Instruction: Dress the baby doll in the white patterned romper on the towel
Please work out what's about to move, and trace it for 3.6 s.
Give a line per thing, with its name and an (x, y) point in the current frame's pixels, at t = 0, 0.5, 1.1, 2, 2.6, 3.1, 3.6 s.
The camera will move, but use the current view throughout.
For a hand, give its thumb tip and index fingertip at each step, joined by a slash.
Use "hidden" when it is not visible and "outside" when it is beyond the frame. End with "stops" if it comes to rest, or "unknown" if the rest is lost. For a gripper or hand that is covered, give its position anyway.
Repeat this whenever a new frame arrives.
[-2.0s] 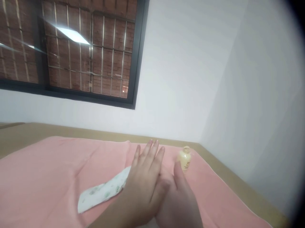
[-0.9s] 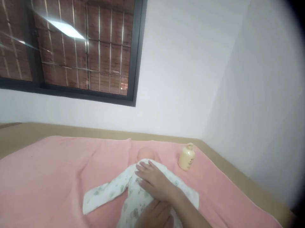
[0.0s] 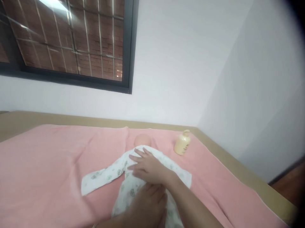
baby doll in white patterned romper: (134, 185) (134, 185) (137, 179) (135, 182) (135, 181) (135, 181) (134, 178)
left hand: (166, 207)/(166, 202) (166, 207)/(167, 200) (167, 208)/(168, 199) (166, 206)/(167, 203) (167, 207)/(167, 201) (167, 207)/(167, 201) (163, 192)/(164, 196)
right hand: (136, 173)/(129, 167) (137, 171)/(128, 165) (142, 164)/(135, 156) (139, 169)/(131, 164) (140, 166)/(135, 154) (140, 167)/(134, 157) (135, 161)/(134, 149)

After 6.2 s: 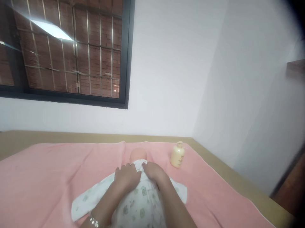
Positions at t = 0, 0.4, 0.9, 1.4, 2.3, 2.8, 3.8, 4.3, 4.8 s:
left hand: (139, 169)/(134, 170) (138, 165)/(132, 168) (138, 163)/(133, 169) (139, 165)/(133, 168) (138, 163)/(133, 169) stops

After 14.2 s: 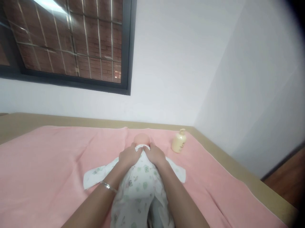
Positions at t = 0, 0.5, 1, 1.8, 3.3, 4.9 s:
left hand: (142, 146)/(136, 148) (142, 146)/(137, 148) (142, 146)/(138, 147) (142, 150)/(138, 154) (139, 148)/(136, 154) (142, 149)/(138, 155)
right hand: (145, 145)/(149, 146) (145, 146)/(148, 146) (145, 146)/(147, 148) (145, 145)/(148, 153) stops

